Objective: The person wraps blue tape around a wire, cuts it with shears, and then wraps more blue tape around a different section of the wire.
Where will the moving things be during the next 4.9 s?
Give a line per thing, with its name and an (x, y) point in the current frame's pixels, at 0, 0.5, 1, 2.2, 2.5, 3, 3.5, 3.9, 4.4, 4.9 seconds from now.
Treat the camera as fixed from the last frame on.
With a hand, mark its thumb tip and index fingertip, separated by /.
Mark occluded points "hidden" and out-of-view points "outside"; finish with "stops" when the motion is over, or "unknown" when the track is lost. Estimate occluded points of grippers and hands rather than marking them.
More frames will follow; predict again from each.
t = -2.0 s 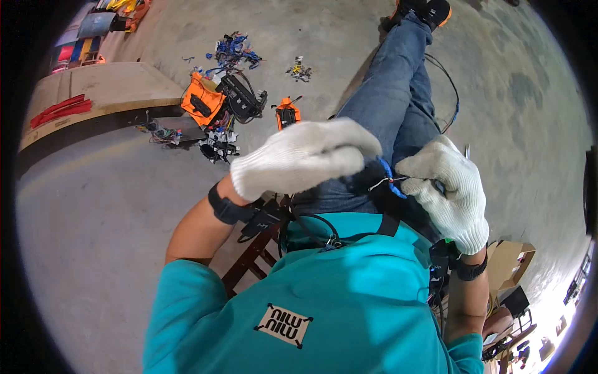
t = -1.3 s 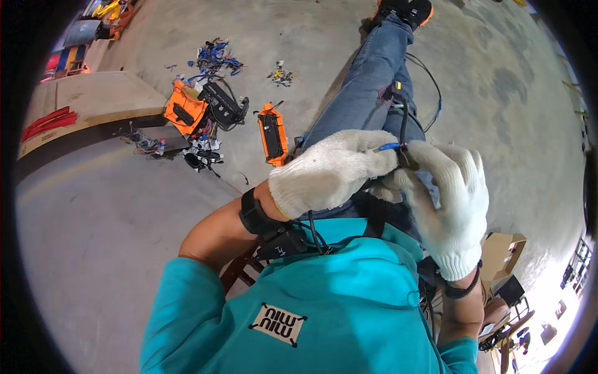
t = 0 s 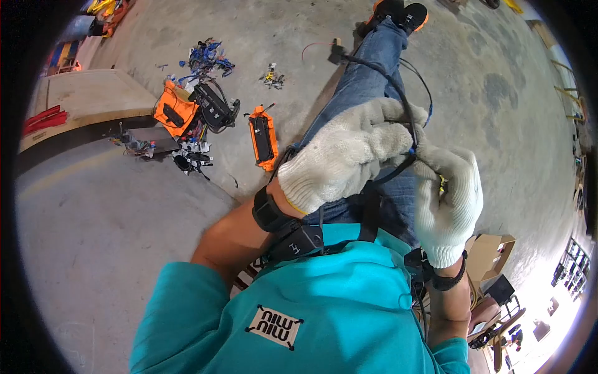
black cable harness with fuse holder and blue-taped wires: (414, 150) (414, 149) (417, 154) (401, 133) (403, 136) (409, 165) (416, 149) (411, 150) (407, 155) (395, 149)
left hand: (403, 130)/(420, 119) (405, 140)/(406, 110) (411, 142)/(411, 113) (398, 129)/(392, 98) (398, 139)/(403, 115) (391, 172)/(409, 131) (413, 153)/(418, 122) (396, 136)/(399, 106) (408, 148)/(404, 124) (396, 135)/(388, 106)
right hand: (425, 174)/(425, 155) (414, 171)/(443, 144) (420, 171)/(423, 152) (409, 163)/(427, 135) (405, 161)/(417, 149) (420, 179)/(424, 170) (443, 166)/(430, 157) (419, 176)/(433, 149) (407, 174)/(416, 159) (416, 179)/(429, 142)

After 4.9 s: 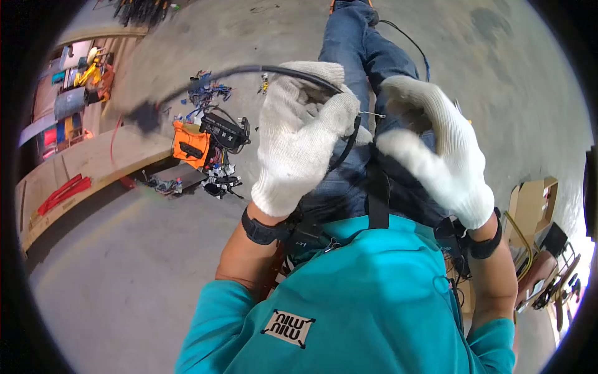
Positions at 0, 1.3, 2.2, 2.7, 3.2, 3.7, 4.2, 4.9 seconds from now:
left hand: (350, 99)/(332, 74) (354, 97)/(347, 79) (364, 107)/(355, 83) (337, 117)/(349, 89) (342, 134)/(358, 100) (345, 95)/(332, 75) (344, 104)/(342, 83) (338, 95)/(334, 79)
right hand: (388, 137)/(391, 92) (390, 126)/(390, 87) (377, 126)/(368, 130) (379, 128)/(373, 96) (374, 129)/(370, 119) (393, 102)/(383, 96) (373, 127)/(368, 107) (378, 125)/(376, 89)

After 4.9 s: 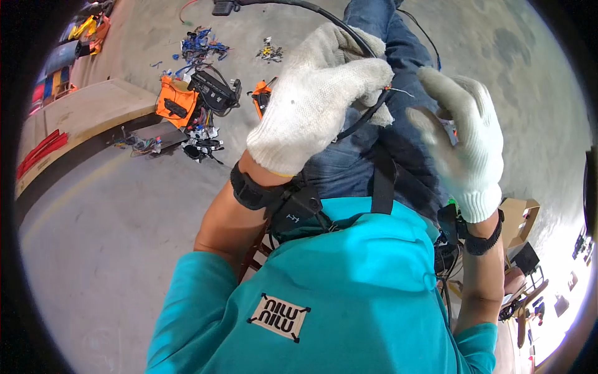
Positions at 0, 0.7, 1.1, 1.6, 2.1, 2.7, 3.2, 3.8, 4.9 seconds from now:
black cable harness with fuse holder and blue-taped wires: (388, 90) (383, 86) (388, 95) (383, 89) (392, 97) (385, 84) (397, 100) (404, 119) (406, 131)
left hand: (383, 71)/(376, 53) (378, 66)/(377, 47) (355, 97)/(389, 72) (383, 65)/(378, 49) (392, 78)/(392, 61) (380, 58)/(383, 45) (397, 78)/(397, 68) (404, 87)/(394, 79) (388, 123)/(396, 108)
right hand: (413, 114)/(425, 78) (423, 101)/(418, 83) (408, 110)/(408, 93) (422, 98)/(419, 81) (406, 106)/(406, 93) (450, 89)/(425, 93) (416, 58)/(386, 73) (409, 60)/(388, 74) (420, 72)/(403, 80)

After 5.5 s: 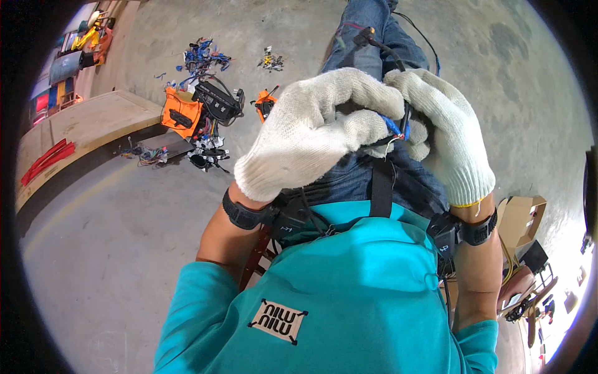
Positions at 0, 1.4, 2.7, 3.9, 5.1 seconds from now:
black cable harness with fuse holder and blue-taped wires: (402, 134) (400, 124) (395, 113) (397, 116) (394, 106)
left hand: (376, 117)/(391, 107) (380, 110)/(386, 113) (374, 97)/(380, 100) (377, 123)/(382, 98) (372, 121)/(382, 101)
right hand: (406, 73)/(391, 89) (424, 75)/(405, 69) (406, 121)/(397, 124) (403, 129)/(399, 120) (412, 112)/(401, 118)

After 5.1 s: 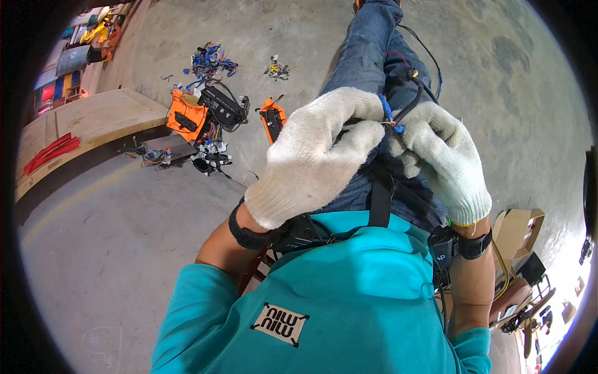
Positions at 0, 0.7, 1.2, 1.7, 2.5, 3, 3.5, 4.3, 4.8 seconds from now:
black cable harness with fuse holder and blue-taped wires: (393, 122) (394, 122) (392, 118) (389, 118) (391, 141) (390, 141) (385, 142) (387, 141) (387, 136)
left hand: (372, 136)/(382, 117) (373, 129)/(383, 110) (374, 127)/(386, 105) (372, 125)/(384, 113) (375, 129)/(384, 128) (381, 134)/(383, 125) (396, 162)/(378, 117) (379, 157)/(380, 127) (383, 149)/(381, 110)
right hand: (410, 128)/(400, 133) (402, 135)/(392, 139) (396, 134)/(388, 139) (390, 131)/(388, 144) (410, 152)/(389, 115) (404, 146)/(387, 113) (401, 146)/(386, 114) (399, 148)/(391, 125) (398, 144)/(399, 123)

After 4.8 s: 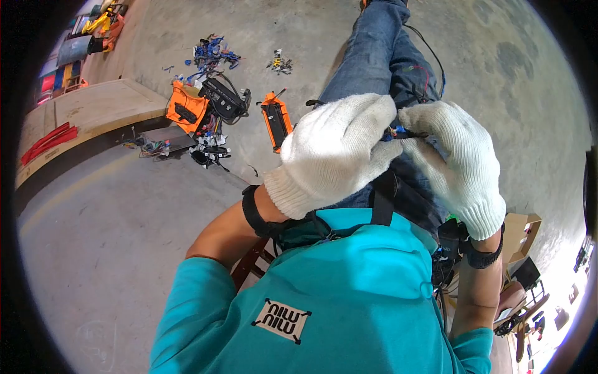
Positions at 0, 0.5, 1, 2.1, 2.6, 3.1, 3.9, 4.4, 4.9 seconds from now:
black cable harness with fuse holder and blue-taped wires: (397, 134) (399, 135) (405, 136) (393, 147) (392, 153) (394, 150) (391, 150) (392, 149) (402, 143)
left hand: (392, 146)/(393, 107) (386, 146)/(393, 110) (393, 152)/(399, 125) (378, 162)/(377, 139) (374, 163)/(376, 147) (378, 157)/(378, 142) (372, 149)/(375, 142) (373, 143)/(380, 135) (385, 155)/(391, 141)
right hand: (407, 142)/(410, 121) (405, 145)/(411, 123) (410, 144)/(414, 122) (404, 156)/(411, 138) (398, 166)/(402, 135) (399, 160)/(396, 134) (392, 161)/(396, 141) (393, 161)/(400, 143) (398, 155)/(402, 138)

